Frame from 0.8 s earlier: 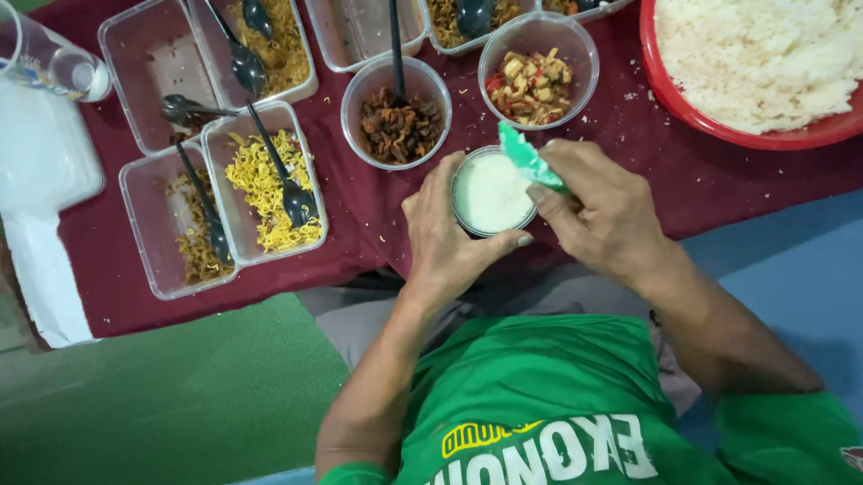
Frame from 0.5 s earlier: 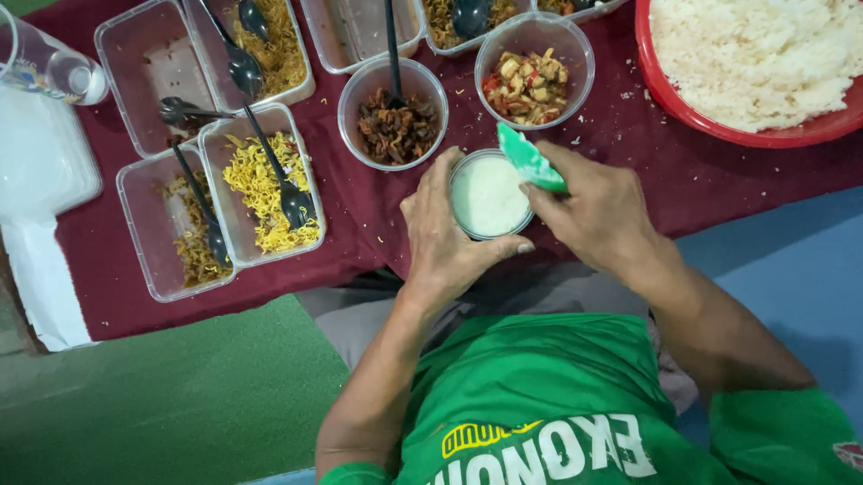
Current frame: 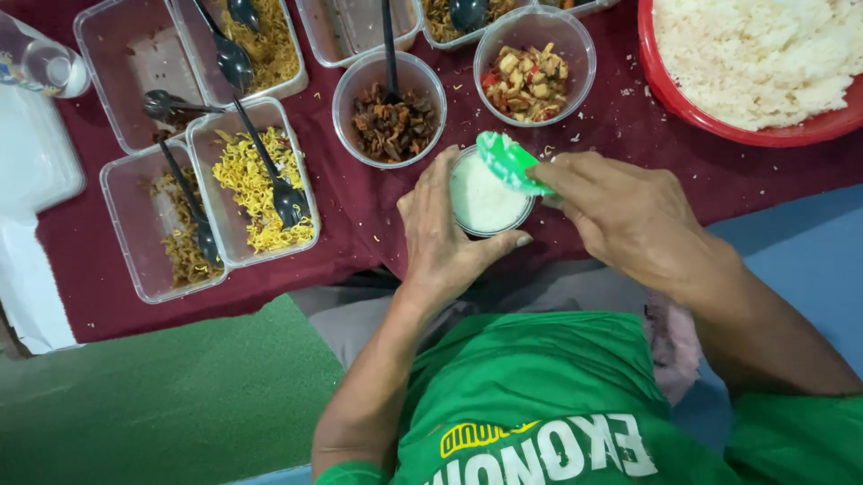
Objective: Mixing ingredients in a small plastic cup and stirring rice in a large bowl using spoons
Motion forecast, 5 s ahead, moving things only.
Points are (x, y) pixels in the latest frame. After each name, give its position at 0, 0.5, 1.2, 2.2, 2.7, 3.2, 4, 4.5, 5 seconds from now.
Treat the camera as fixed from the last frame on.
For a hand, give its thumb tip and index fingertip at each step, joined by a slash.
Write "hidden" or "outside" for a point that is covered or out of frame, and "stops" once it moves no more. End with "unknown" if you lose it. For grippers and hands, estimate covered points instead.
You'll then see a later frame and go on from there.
green plastic rice paddle: (511, 163) (499, 182) (498, 191) (508, 189) (502, 176) (501, 176) (493, 182) (491, 190) (542, 163)
right hand: (558, 196)/(534, 169) (550, 214)/(527, 189) (545, 203)/(520, 193) (534, 215)/(541, 201) (554, 203)/(538, 185) (554, 195)/(541, 184) (549, 175)/(514, 170) (540, 184)/(509, 178) (568, 199)/(543, 190)

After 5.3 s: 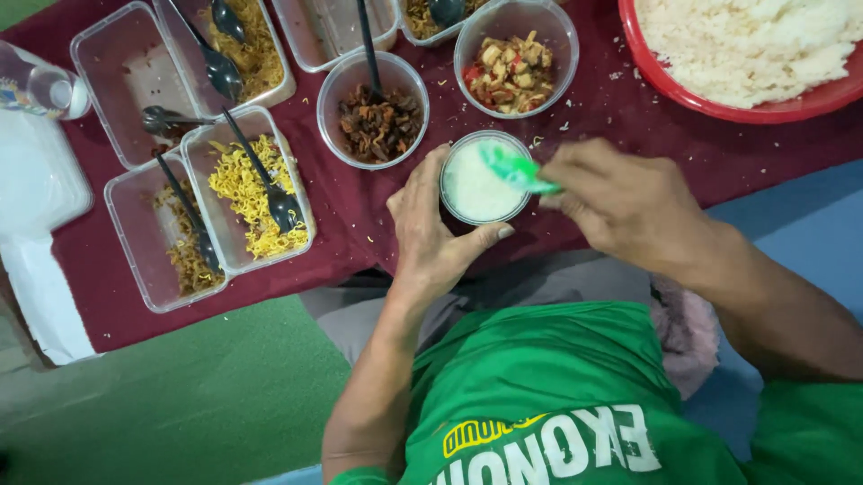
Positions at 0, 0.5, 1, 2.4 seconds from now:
green plastic rice paddle: (519, 170) (599, 128) (792, 63) (830, 32)
small clear plastic cup of rice: (485, 178) (489, 179) (520, 166) (615, 138)
left hand: (511, 230)/(444, 151) (509, 233)/(444, 151) (542, 211)/(471, 145) (602, 208)/(539, 143)
right hand: (542, 197)/(537, 172) (608, 181)/(615, 174) (779, 102)/(797, 83) (840, 76)/outside

